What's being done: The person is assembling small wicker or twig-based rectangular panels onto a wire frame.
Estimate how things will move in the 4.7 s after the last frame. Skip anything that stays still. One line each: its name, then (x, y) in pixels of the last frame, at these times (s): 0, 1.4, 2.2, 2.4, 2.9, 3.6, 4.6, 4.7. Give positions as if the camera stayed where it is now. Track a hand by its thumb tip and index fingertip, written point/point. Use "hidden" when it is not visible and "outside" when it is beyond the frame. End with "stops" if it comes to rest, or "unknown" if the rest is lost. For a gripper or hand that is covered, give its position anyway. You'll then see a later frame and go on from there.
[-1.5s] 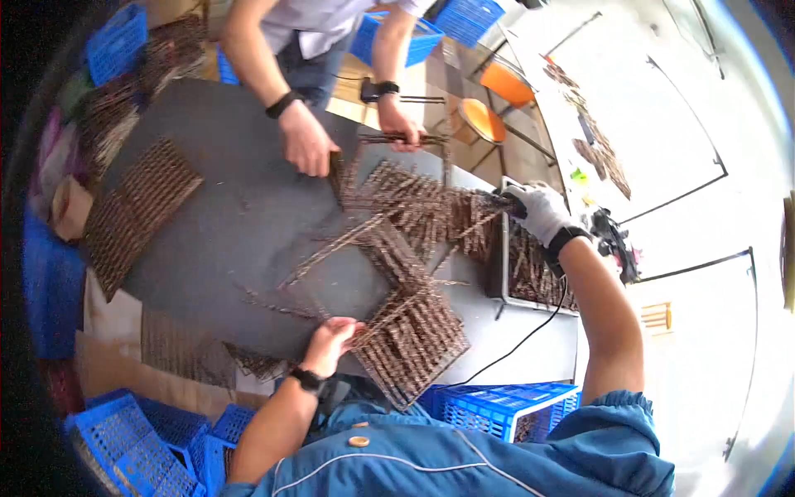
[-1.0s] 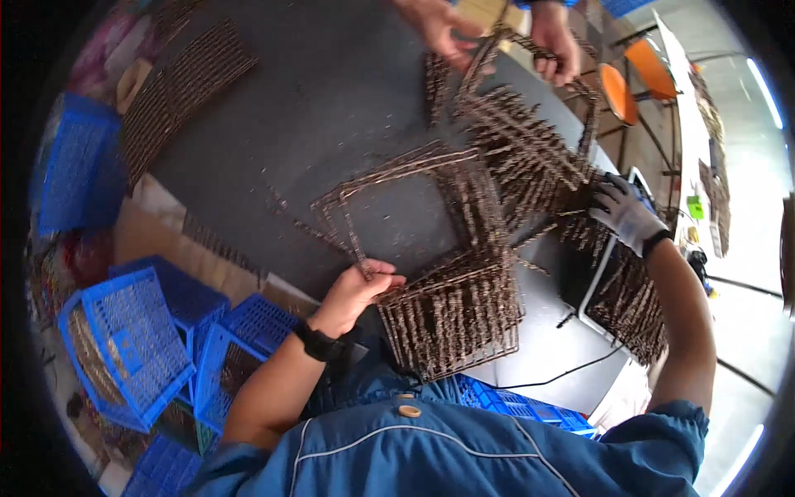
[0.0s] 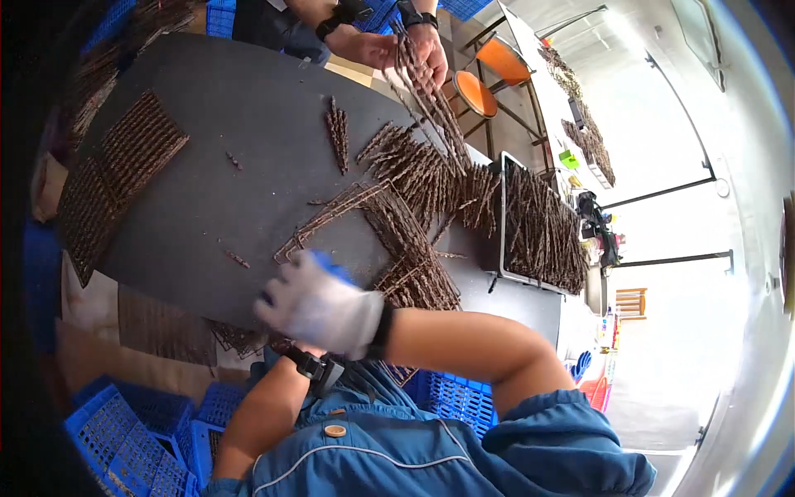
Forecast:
stack of rectangular wire frames: (379, 273) (360, 285) (364, 273) (365, 274) (360, 280) (364, 276) (355, 274) (362, 267)
small bundle of brown twigs: (395, 224) (360, 206) (336, 215) (340, 218) (336, 224) (330, 230) (310, 233) (302, 240)
left hand: (347, 287)/(339, 277) (334, 314)/(333, 316) (320, 211)/(319, 193) (314, 204)/(314, 205) (302, 205)/(302, 213) (300, 212)/(301, 214) (294, 202)/(295, 208) (293, 197)/(295, 207)
right hand: (305, 324)/(284, 304) (378, 243)/(369, 212) (360, 246)/(342, 195) (382, 230)/(385, 166) (405, 238)/(407, 224) (477, 173)/(473, 174) (329, 261)/(339, 243) (314, 277)/(327, 266)

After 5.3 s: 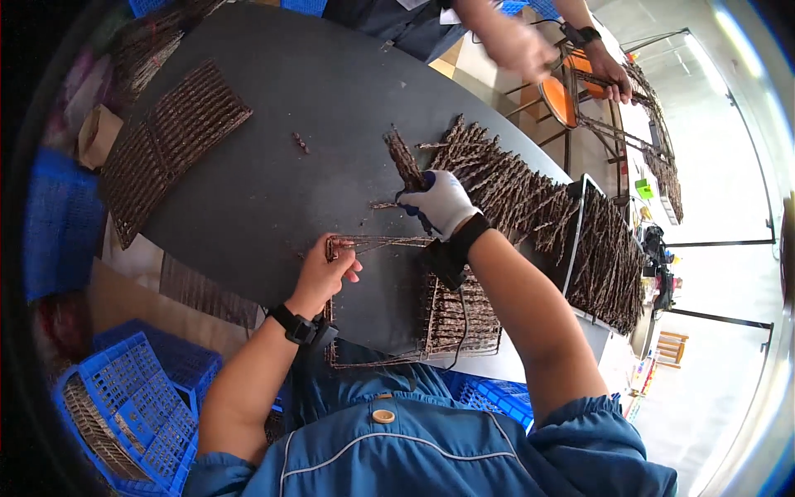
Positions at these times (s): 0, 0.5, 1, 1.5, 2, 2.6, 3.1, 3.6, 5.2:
stack of rectangular wire frames: (422, 301) (419, 309) (425, 303) (445, 300) (453, 268) (489, 209) (480, 188) (417, 203) (345, 275)
small bundle of brown twigs: (407, 168) (407, 201) (524, 215) (520, 207) hidden hidden hidden hidden hidden
single twisted brown twig: hidden hidden hidden hidden hidden (438, 346) (438, 346) (438, 346) (503, 261)
left hand: (353, 249)/(349, 246) (348, 268)/(344, 263) (345, 262)/(340, 257) (359, 253)/(353, 258) (373, 229)/(341, 131) (400, 238)/(420, 236) (374, 223)/(402, 212) (286, 238)/(328, 233) (238, 338)/(260, 323)
right hand: (402, 200)/(412, 196) (424, 222)/(423, 196) (554, 200)/(547, 195) (541, 229)/(533, 178) (525, 306)/(520, 261) (519, 248)/(511, 234) (492, 236)/(495, 211) (436, 334)/(446, 323) (494, 273)/(500, 272)

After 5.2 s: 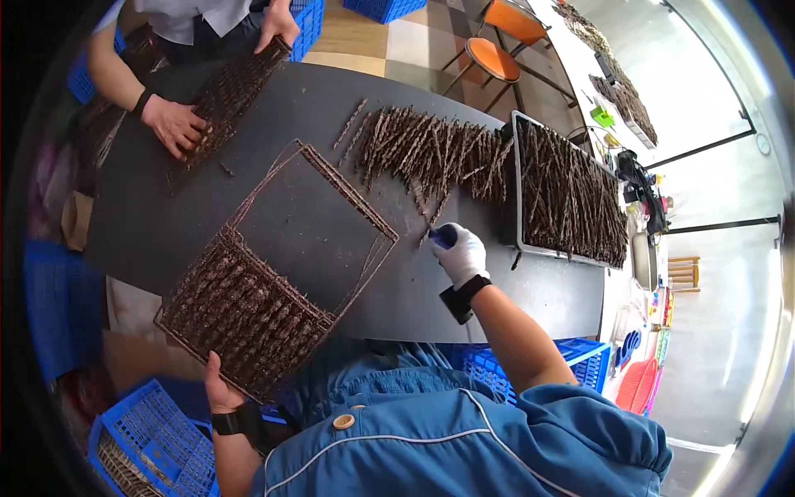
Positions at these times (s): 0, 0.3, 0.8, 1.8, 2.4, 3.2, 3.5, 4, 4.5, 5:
stack of rectangular wire frames: (283, 273) (269, 272) (279, 267) (413, 284) (453, 296) (420, 266) (403, 271) stops
handful of brown twigs: hidden hidden hidden hidden hidden (385, 240) (385, 240) (385, 240) (382, 248) (369, 228)
left hand: (207, 351)/(227, 336) (194, 341)/(215, 327) (210, 324)/(230, 306) (338, 277)/(355, 270) (393, 312)/(406, 297) (358, 252)/(359, 234) (394, 361)/(409, 336) (411, 339)/(424, 314) (415, 334)/(434, 318) (425, 332)/(443, 316)
right hand: (440, 237)/(446, 234) (431, 224)/(440, 239) (463, 217)/(470, 223) (441, 250)/(410, 259) (465, 264)/(435, 274) (397, 308)/(403, 236) (395, 303)/(399, 238) (399, 298)/(396, 232) (406, 289)/(400, 234) (394, 225)/(385, 209)

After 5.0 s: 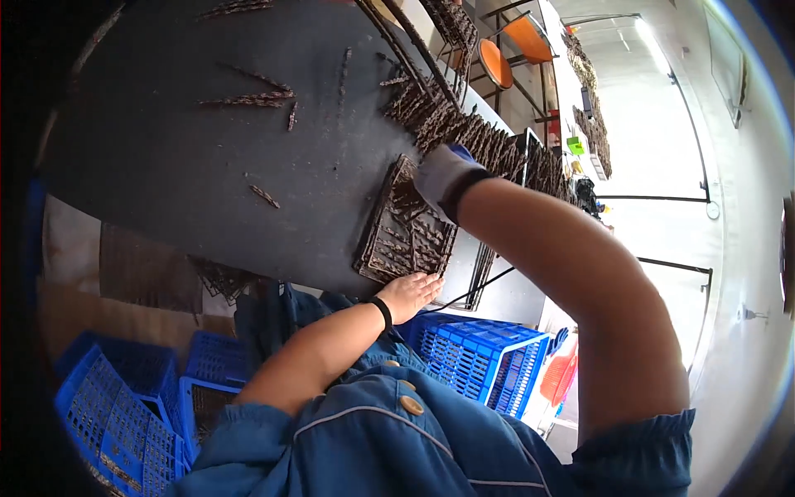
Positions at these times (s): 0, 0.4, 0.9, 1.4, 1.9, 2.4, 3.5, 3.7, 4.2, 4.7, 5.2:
stack of rectangular wire frames: (435, 240) (435, 240) (435, 240) (435, 240) (435, 240) (435, 240) (414, 255) (419, 252) (417, 254) (409, 259) (409, 270)
handful of brown twigs: (410, 195) (424, 205) (480, 164) (494, 164) (477, 165) hidden hidden hidden hidden hidden hidden
left hand: (425, 300)/(440, 287) (425, 300)/(438, 287) (408, 315)/(425, 301) (410, 316)/(423, 304) (409, 318)/(421, 303) (377, 272)/(383, 242) (357, 249)/(349, 219) (362, 245)/(356, 217) (375, 233)/(362, 204) (416, 291)/(413, 292) (381, 291)/(382, 291)
right hand: (442, 200)/(433, 183) (461, 238)/(457, 203) (508, 172)/(489, 138) (516, 155)/(500, 138) (517, 168)/(488, 141) (424, 179)/(419, 160) (384, 279)/(422, 206) (377, 278)/(417, 213) (393, 264)/(418, 197) (398, 264)/(409, 199) (385, 279)/(401, 207)

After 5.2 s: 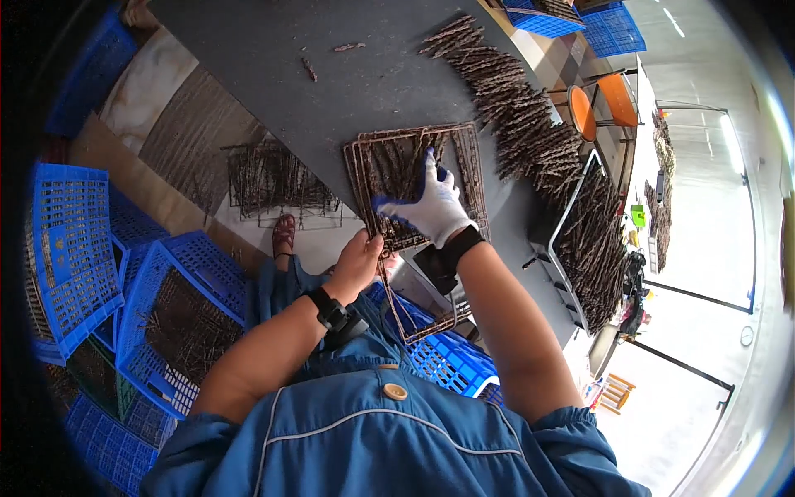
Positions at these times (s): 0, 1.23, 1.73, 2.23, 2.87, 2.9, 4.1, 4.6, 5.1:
stack of rectangular wire frames: (420, 230) (418, 225) (429, 233) (427, 225) (411, 219) (413, 217) (454, 168) stops
thick bundle of brown twigs: (404, 176) (395, 172) (404, 173) (392, 176) (462, 198) (458, 195) (461, 110) (462, 120) (436, 144)
left hand: (379, 236)/(381, 240) (380, 234)/(380, 240) (392, 239)/(393, 251) (392, 244)/(387, 257) (376, 232)/(379, 250) (376, 231)/(380, 251) (443, 59)/(449, 53) (436, 139)/(478, 66) (397, 173)/(458, 118)
right hand: (386, 214)/(435, 151) (383, 222)/(425, 151) (399, 218)/(436, 153) (386, 215)/(428, 158) (502, 230)/(468, 174) (499, 230)/(468, 170) (440, 176)/(476, 96) (462, 185)/(448, 110) (427, 168)/(407, 144)

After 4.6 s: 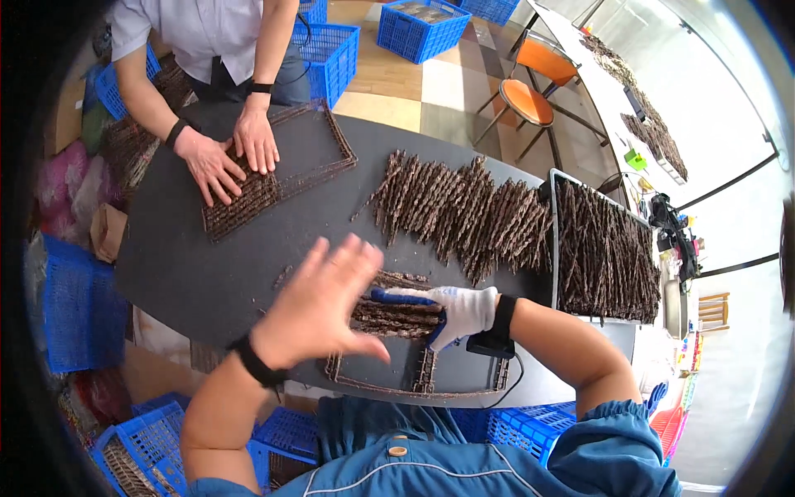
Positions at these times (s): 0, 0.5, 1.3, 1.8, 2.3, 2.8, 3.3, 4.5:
stack of rectangular wire frames: (425, 350) (425, 350) (425, 350) (425, 350) (425, 350) (425, 350) (425, 350) (440, 358)
thick bundle of brown twigs: (395, 311) (393, 329) (283, 324) (283, 330) (281, 333) (365, 217) (380, 193) (371, 196)
left hand: (380, 355)/(373, 255) (383, 356)/(399, 285) (327, 320)/(310, 290) (325, 321)/(311, 301) (313, 338)/(310, 331) (377, 213)/(378, 200) (387, 174)/(349, 175) (384, 291)/(374, 282)
right hand: (433, 348)/(384, 293) (401, 343)/(378, 324) (280, 331)/(272, 284) (275, 335)/(251, 308) (273, 380)/(257, 314) (513, 379)/(527, 336) (517, 377)/(522, 343) (435, 311)/(431, 283)

